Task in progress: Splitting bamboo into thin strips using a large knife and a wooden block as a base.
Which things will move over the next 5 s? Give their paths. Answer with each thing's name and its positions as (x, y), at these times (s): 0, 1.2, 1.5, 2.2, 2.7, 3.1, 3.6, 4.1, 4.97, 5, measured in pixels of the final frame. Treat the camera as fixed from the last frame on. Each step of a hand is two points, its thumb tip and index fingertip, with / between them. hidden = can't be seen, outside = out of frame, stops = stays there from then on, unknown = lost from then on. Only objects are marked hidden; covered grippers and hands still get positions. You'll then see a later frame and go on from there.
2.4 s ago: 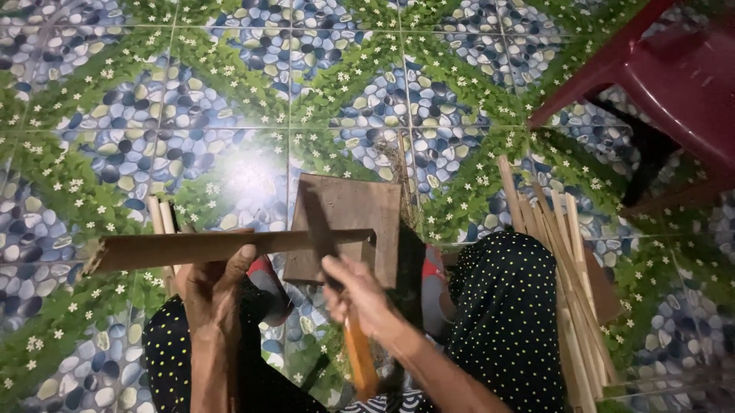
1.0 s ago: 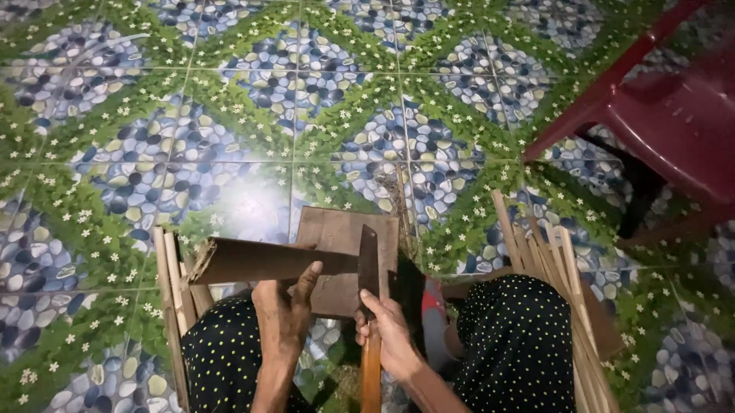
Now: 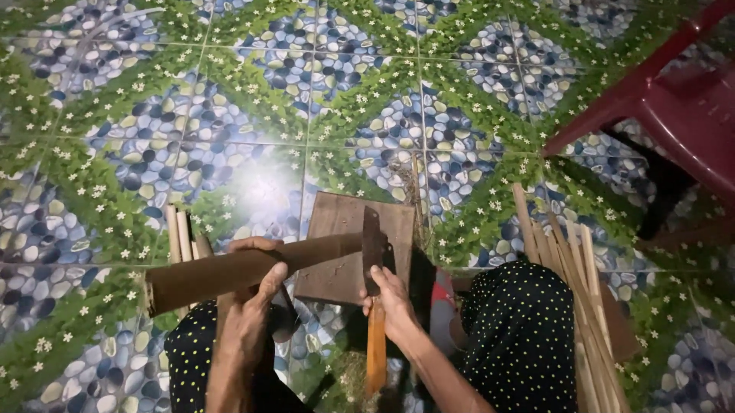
large knife with orange handle: (374, 294) (346, 302) (352, 305) (346, 303) (347, 307) (390, 300) (392, 294) (390, 294) (373, 297) (372, 293)
left hand: (281, 270)/(234, 244) (276, 267)/(246, 247) (275, 264)/(247, 250) (277, 266)/(251, 245) (288, 271)/(272, 254) (252, 260)/(241, 243) (259, 271)/(249, 255) (266, 278)/(258, 267) (284, 273)/(275, 262) (283, 271)/(274, 261)
right hand: (374, 269)/(380, 264) (342, 278)/(337, 291) (347, 278)/(341, 291) (342, 280)/(336, 295) (342, 279)/(337, 298) (385, 274)/(384, 280) (387, 268)/(384, 278) (381, 265)/(382, 280) (364, 270)/(362, 282) (363, 269)/(361, 281)

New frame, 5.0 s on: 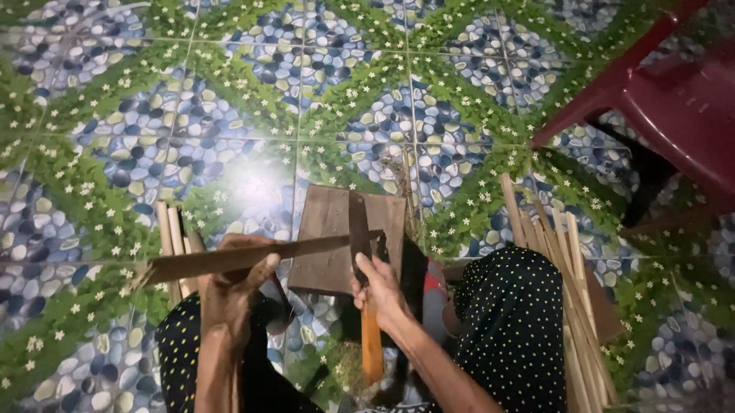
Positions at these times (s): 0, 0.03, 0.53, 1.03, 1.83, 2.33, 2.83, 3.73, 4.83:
large knife with orange handle: (365, 283) (365, 280) (367, 295) (368, 296) (354, 293) (367, 286) (390, 282) (358, 297) (361, 298)
long split bamboo piece: (262, 254) (263, 252) (247, 246) (254, 252) (260, 254) (260, 255) stops
left hand: (277, 258)/(268, 247) (276, 256)/(267, 247) (266, 246)/(239, 222) (273, 254)/(254, 227) (268, 257)/(254, 234) (245, 260)/(223, 237) (268, 268)/(258, 250) (289, 252)/(281, 242) (278, 255)/(196, 219)
right hand: (356, 257)/(355, 269) (355, 256)/(354, 268) (357, 270)/(355, 271) (358, 267)/(358, 272) (347, 266)/(343, 278) (355, 260)/(351, 274) (382, 254)/(380, 266) (347, 264)/(345, 277) (350, 267)/(347, 281)

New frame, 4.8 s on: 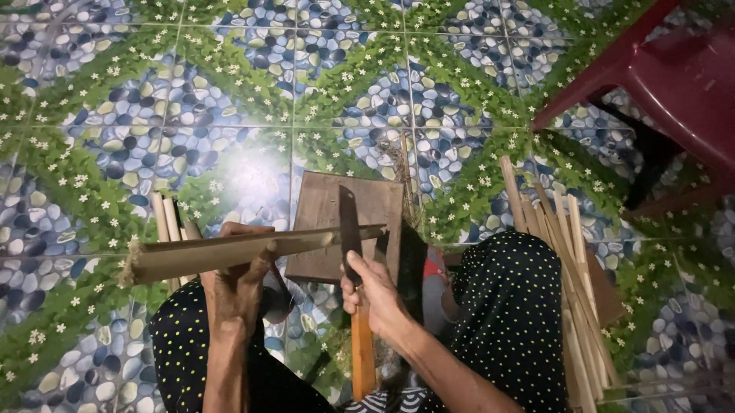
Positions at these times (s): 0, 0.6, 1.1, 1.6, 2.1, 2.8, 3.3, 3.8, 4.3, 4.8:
large knife with orange handle: (357, 287) (341, 293) (343, 293) (334, 291) (348, 290) (353, 290) (339, 285) (325, 292) (317, 290) (329, 281)
long split bamboo piece: (255, 248) (256, 246) (258, 247) (255, 245) (261, 236) (261, 226) (266, 222) (269, 227) stops
left hand: (267, 245)/(183, 209) (274, 241)/(226, 213) (277, 240)/(255, 227) (233, 248)/(234, 230) (273, 227)/(274, 224) (243, 231)/(220, 227) (215, 243)/(212, 237) (236, 241)/(224, 239) (232, 241)/(218, 237) (232, 242)/(215, 238)
right hand: (345, 255)/(343, 270) (328, 269)/(324, 282) (331, 266)/(330, 278) (326, 273)/(317, 281) (337, 261)/(333, 273) (339, 259)/(335, 268) (325, 258)/(321, 269) (312, 264)/(308, 275) (305, 264)/(305, 279) (312, 258)/(310, 271)

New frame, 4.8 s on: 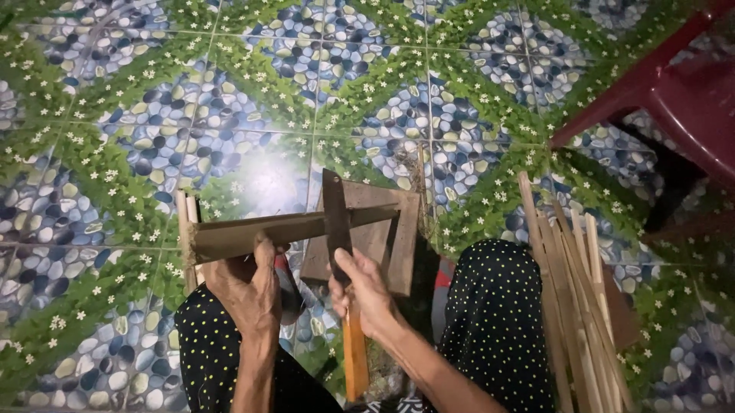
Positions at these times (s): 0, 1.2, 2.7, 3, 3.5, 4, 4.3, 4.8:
large knife with orange handle: (346, 281) (346, 290) (255, 344) (351, 294) (380, 273) (432, 236) (438, 234) (390, 247)
long split bamboo piece: (294, 227) (304, 226) (315, 230) (304, 227) (344, 222) (413, 196) (435, 194) (461, 158)
left hand: (258, 237)/(242, 231) (280, 237)/(276, 251) (341, 273)/(324, 252) (285, 233)/(292, 243) (277, 227)/(259, 264) (285, 235)/(283, 233) (281, 227)/(254, 215) (370, 256)/(368, 234)
right hand: (332, 257)/(328, 270) (331, 266)/(331, 282) (286, 332)/(292, 326) (347, 278)/(337, 293) (377, 251)/(369, 235) (436, 220)/(433, 203) (441, 217)/(440, 199) (392, 248)/(388, 227)

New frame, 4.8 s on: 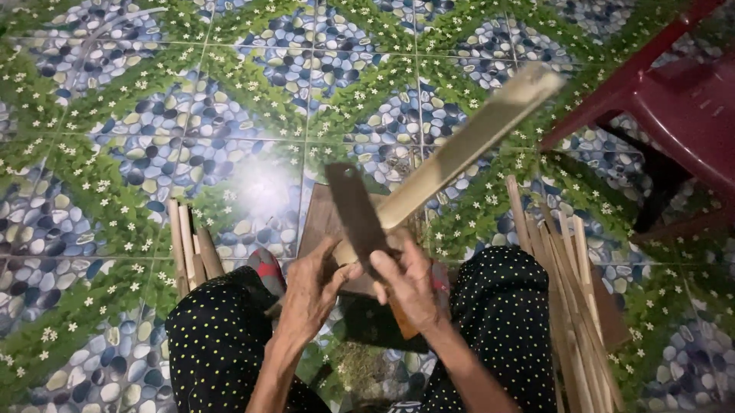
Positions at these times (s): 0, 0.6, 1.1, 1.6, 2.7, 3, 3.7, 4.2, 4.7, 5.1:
large knife with orange handle: (374, 255) (378, 267) (361, 273) (378, 272) (377, 294) (379, 298) (358, 297) (374, 298) (344, 301) (335, 306)
long split bamboo piece: (442, 166) (184, 227) (170, 244) (185, 235) (213, 250) (216, 249) (214, 247) (209, 250) (211, 249) (215, 251)
left hand: (355, 264)/(354, 243) (273, 238)/(261, 231) (254, 231)/(245, 234) (273, 239)/(275, 242) (278, 237)/(257, 237) (282, 240)/(261, 239) (283, 236)/(263, 236) (280, 236)/(258, 239) (277, 232)/(254, 239) (278, 228)/(254, 237)
right hand: (376, 256)/(373, 235) (368, 256)/(370, 236) (347, 271)/(371, 240) (362, 257)/(373, 246) (374, 270)/(370, 278) (376, 270)/(372, 278) (352, 267)/(350, 278) (367, 269)/(365, 277) (342, 271)/(340, 283) (330, 274)/(327, 289)

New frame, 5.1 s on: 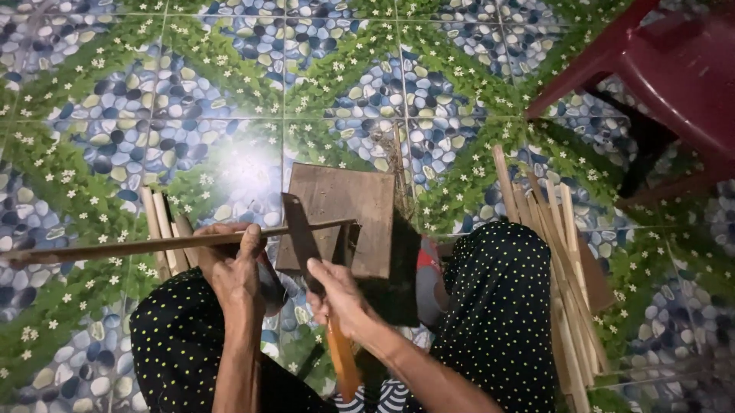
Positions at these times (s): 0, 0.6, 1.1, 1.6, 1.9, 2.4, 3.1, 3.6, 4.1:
large knife with orange handle: (320, 290) (343, 279) (339, 281) (344, 283) (350, 282) (343, 278) (325, 292) (345, 269) (330, 277)
long split bamboo piece: (184, 242) (182, 246) (182, 242) (186, 237) (187, 242) (194, 242) (194, 236) (220, 235) (215, 234)
left hand: (253, 214)/(227, 224) (260, 228)/(249, 255) (266, 230)/(254, 258) (265, 226)/(247, 222) (270, 230)/(248, 222) (275, 232)/(255, 224) (278, 235)/(261, 226) (266, 227)/(252, 212) (262, 230)/(243, 214)
right hand: (313, 258)/(311, 273) (334, 249)/(330, 262) (333, 253)/(329, 267) (335, 252)/(332, 266) (341, 254)/(339, 266) (335, 251)/(332, 264) (318, 254)/(315, 272) (334, 240)/(332, 254) (324, 243)/(325, 260)

